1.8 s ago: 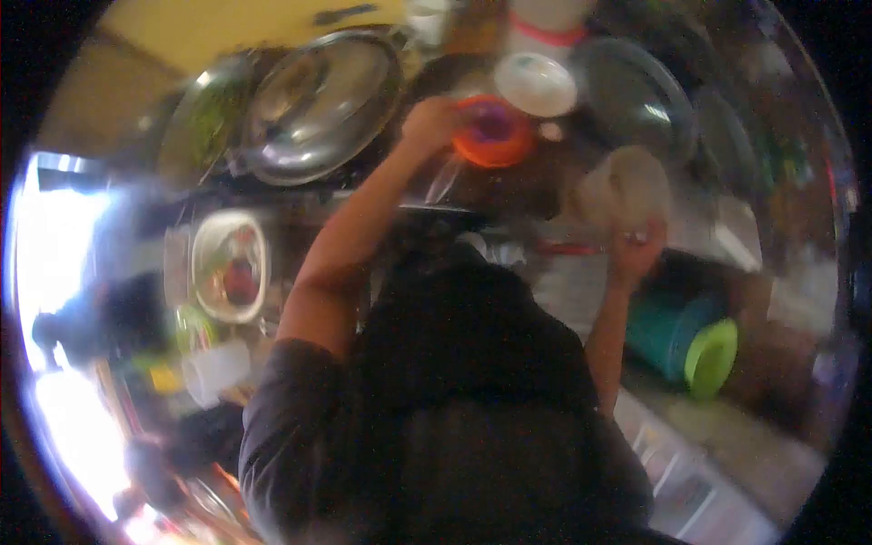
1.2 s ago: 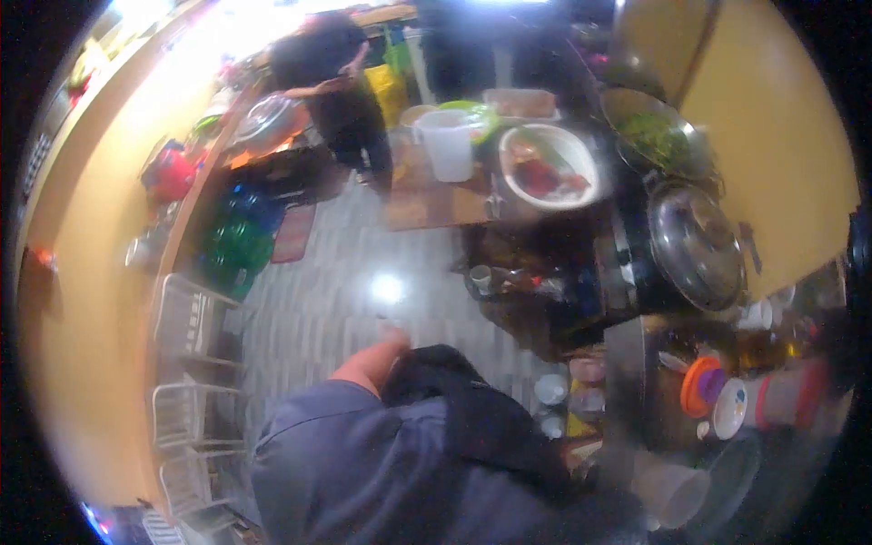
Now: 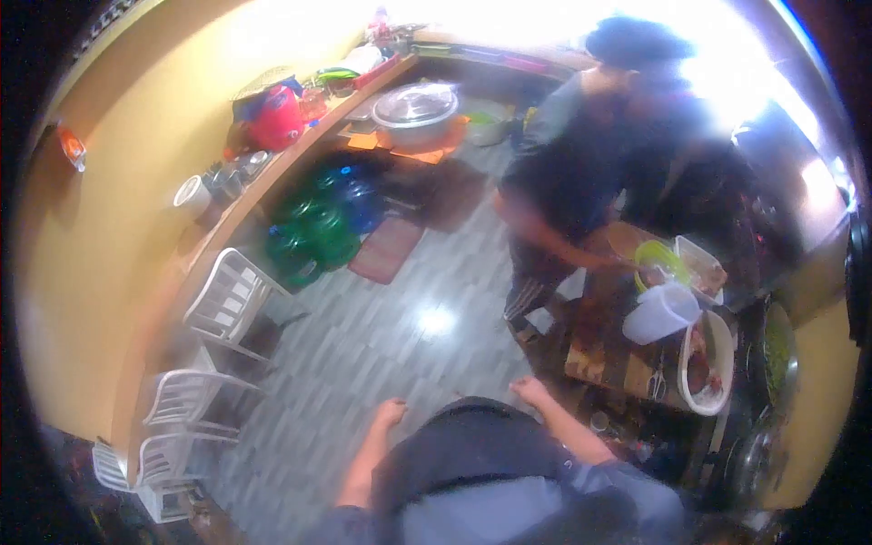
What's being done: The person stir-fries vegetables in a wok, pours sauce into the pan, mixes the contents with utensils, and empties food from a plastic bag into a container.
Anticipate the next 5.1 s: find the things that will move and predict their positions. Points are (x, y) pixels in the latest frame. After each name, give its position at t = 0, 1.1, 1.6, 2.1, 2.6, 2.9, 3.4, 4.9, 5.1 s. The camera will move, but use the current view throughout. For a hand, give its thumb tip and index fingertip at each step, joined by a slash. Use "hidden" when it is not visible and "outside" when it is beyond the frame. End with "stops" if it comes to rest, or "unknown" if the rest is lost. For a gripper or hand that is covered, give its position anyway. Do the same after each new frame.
left hand: (402, 410)/(401, 405) (397, 177)/(393, 178) (446, 125)/(443, 128) (502, 65)/(502, 66) (472, 59)/(467, 62) (434, 30)/(427, 30) outside unknown
right hand: (509, 389)/(516, 387) (488, 218)/(494, 222) (499, 144)/(504, 149) (538, 139)/(542, 144) (494, 55)/(493, 55) (467, 26)/(466, 24) (439, 22)/(438, 20) unknown

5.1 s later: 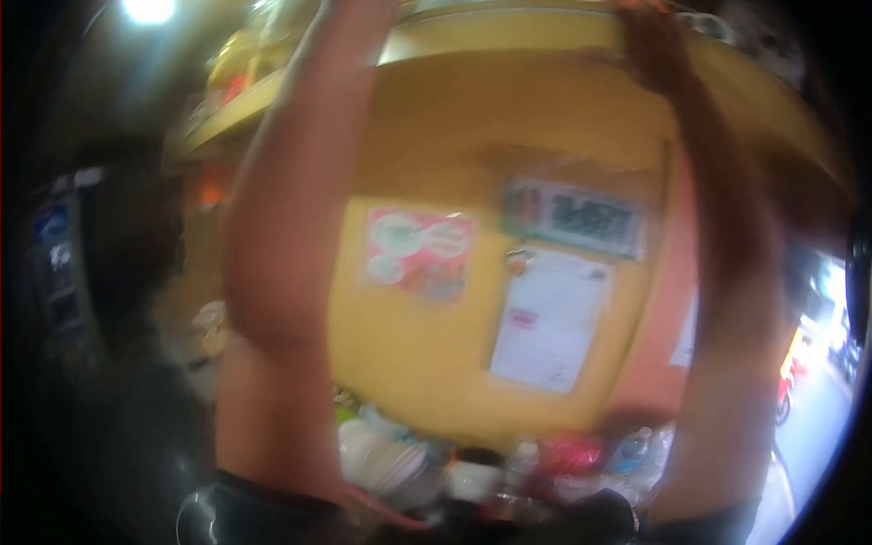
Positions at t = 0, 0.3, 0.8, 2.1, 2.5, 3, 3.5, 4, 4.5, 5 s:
clear plastic bag of brown granules: hidden hidden (251, 513) hidden hidden (71, 421) (66, 406) (49, 385) hidden hidden
left hand: outside (168, 275)/(191, 236) (224, 503)/(222, 485) unknown
right hand: (593, 62)/(615, 4) (503, 244)/(517, 119) outside/(255, 484) unknown

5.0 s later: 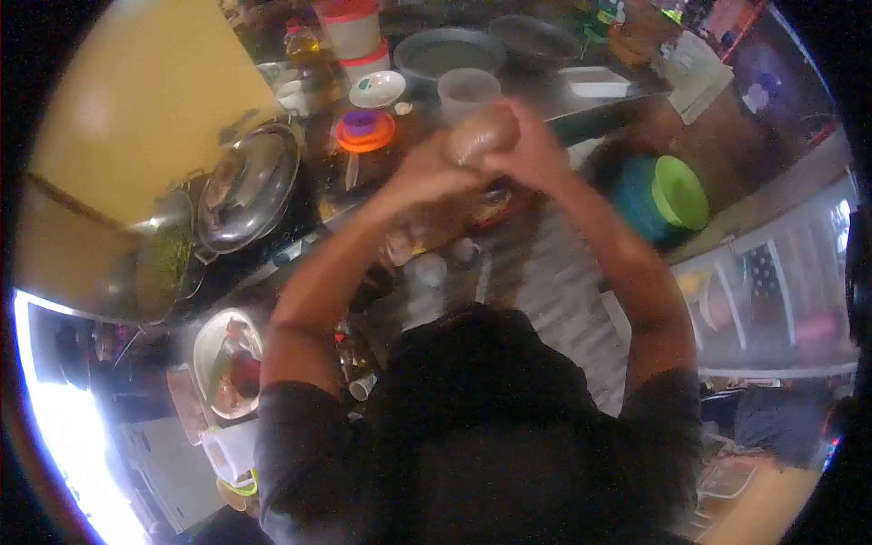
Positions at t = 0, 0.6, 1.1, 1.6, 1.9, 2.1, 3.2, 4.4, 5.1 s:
clear plastic bag of brown granules: (477, 142) (463, 60) (455, 69) (441, 69) (426, 75) (425, 75) (441, 71) (425, 54) (435, 51)
left hand: (483, 182)/(479, 138) (471, 76)/(449, 51) (457, 76)/(450, 55) (446, 68)/(453, 49) (441, 80)/(448, 61) (446, 85)/(452, 71) (436, 75)/(442, 57) (449, 38)/(403, 30) (459, 35)/(417, 28)
right hand: (489, 162)/(495, 107) (475, 73)/(471, 44) (470, 77)/(466, 49) (473, 81)/(458, 56) (474, 78)/(457, 64) (476, 74)/(460, 65) (477, 74)/(461, 71) (478, 74)/(473, 75) (480, 77)/(478, 75)

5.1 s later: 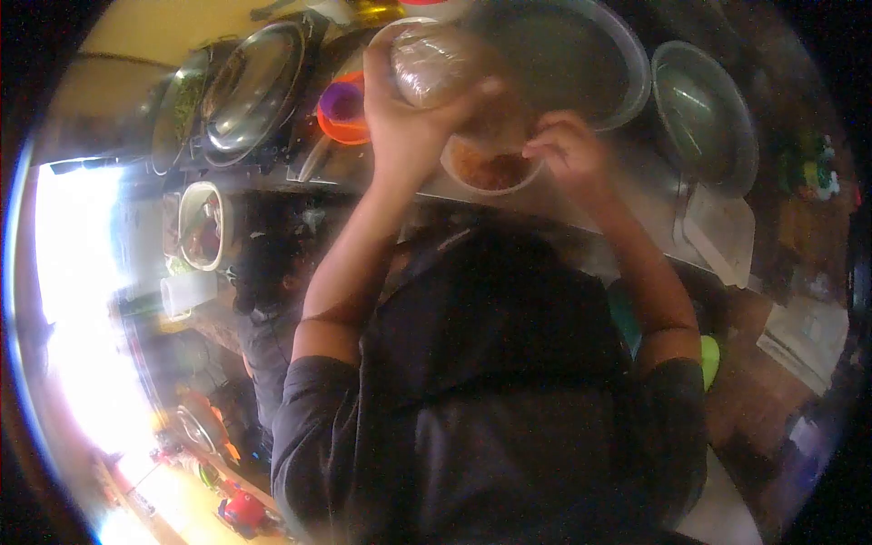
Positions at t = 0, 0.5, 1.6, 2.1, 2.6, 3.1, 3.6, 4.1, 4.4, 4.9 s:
clear plastic bag of brown granules: (456, 79) (461, 84) (468, 90) (468, 95) (457, 92) (479, 88) (496, 103) (502, 128) (496, 110) (486, 105)
left hand: (494, 88)/(410, 33) (495, 89)/(422, 37) (467, 62)/(430, 43) (438, 60)/(416, 46) (436, 50)/(419, 40) (478, 67)/(449, 24) (506, 106)/(483, 57) (489, 151)/(497, 122) (462, 80)/(465, 74) (443, 83)/(447, 61)
right hand: (534, 149)/(535, 144) (541, 143)/(541, 139) (544, 133)/(541, 132) (545, 107)/(544, 103) (507, 150)/(511, 147) (534, 117)/(536, 109) (533, 126)/(536, 114) (537, 130)/(539, 120) (548, 128)/(549, 119) (537, 132)/(545, 128)

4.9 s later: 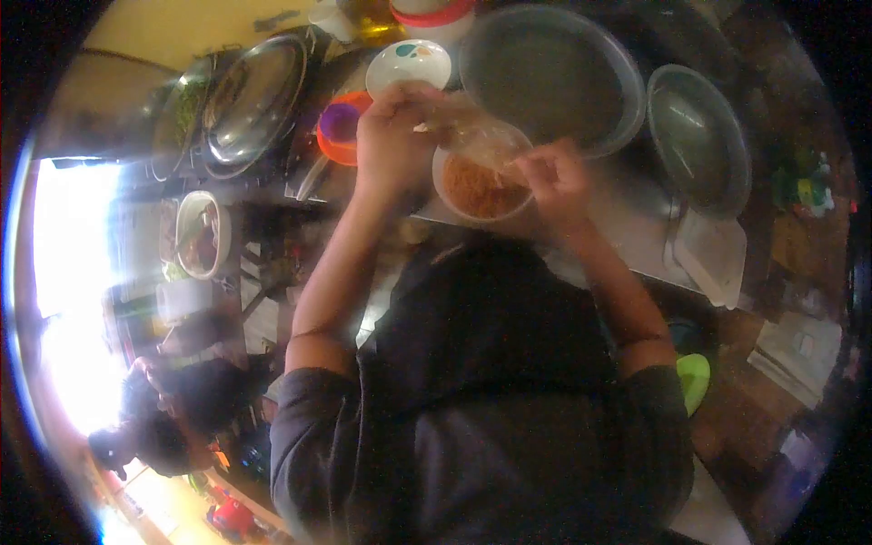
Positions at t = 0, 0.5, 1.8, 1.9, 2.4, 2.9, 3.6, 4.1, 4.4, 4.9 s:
clear plastic bag of brown granules: (477, 136) (487, 152) (479, 130) (480, 140) (487, 148) (479, 143) (478, 143) (431, 138) (257, 201) hidden
left hand: (436, 116)/(441, 94) (443, 141)/(453, 119) (442, 103)/(442, 73) (450, 105)/(443, 73) (464, 150)/(461, 135) (457, 158)/(450, 141) (456, 151)/(460, 130) (398, 136)/(412, 124) (236, 210)/(247, 189) (237, 255)/(238, 249)
right hand: (525, 161)/(533, 157) (532, 165)/(537, 160) (536, 158)/(535, 154) (530, 150)/(528, 145) (508, 132)/(501, 98) (506, 140)/(507, 132) (503, 131)/(503, 117) (505, 117)/(508, 92) (516, 109)/(530, 92) (492, 158)/(527, 148)

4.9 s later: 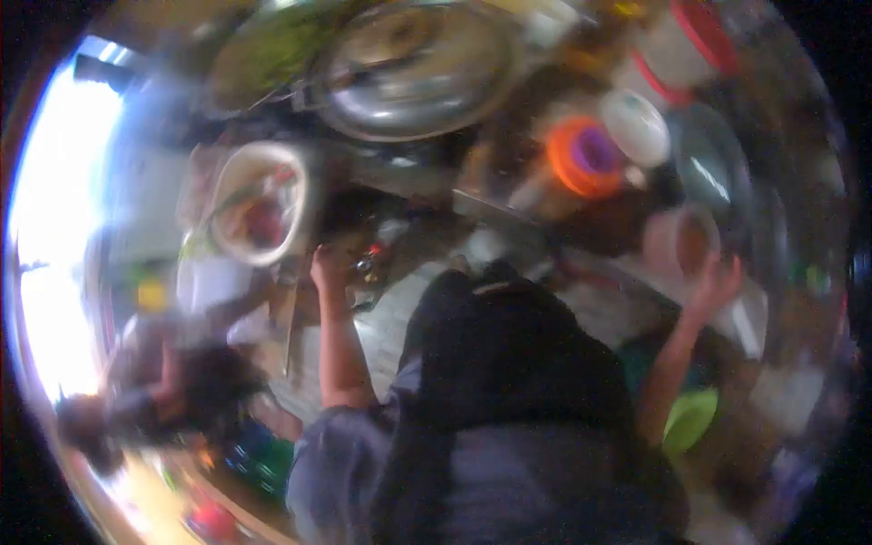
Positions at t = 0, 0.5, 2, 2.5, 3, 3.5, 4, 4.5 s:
translucent round plastic container: (681, 245) (683, 250) (692, 258) (704, 263) (681, 249) stops
small purple scoop cup: (594, 150) (594, 150) hidden (699, 242) (636, 122) (244, 24) (215, 32) (215, 18)
left hand: (330, 246)/(331, 239) (591, 180)/(588, 168) (700, 247)/(693, 240) (699, 231)/(693, 220) (608, 131)/(613, 109) (235, 21)/(233, 20) (216, 31)/(211, 33) (219, 19)/(219, 15)
right hand: (713, 257)/(730, 257) (669, 283)/(713, 286) (690, 286)/(727, 271) (715, 288)/(737, 271) (685, 279)/(720, 268) (685, 280)/(702, 288) (669, 316)/(687, 312) (675, 307)/(693, 307)

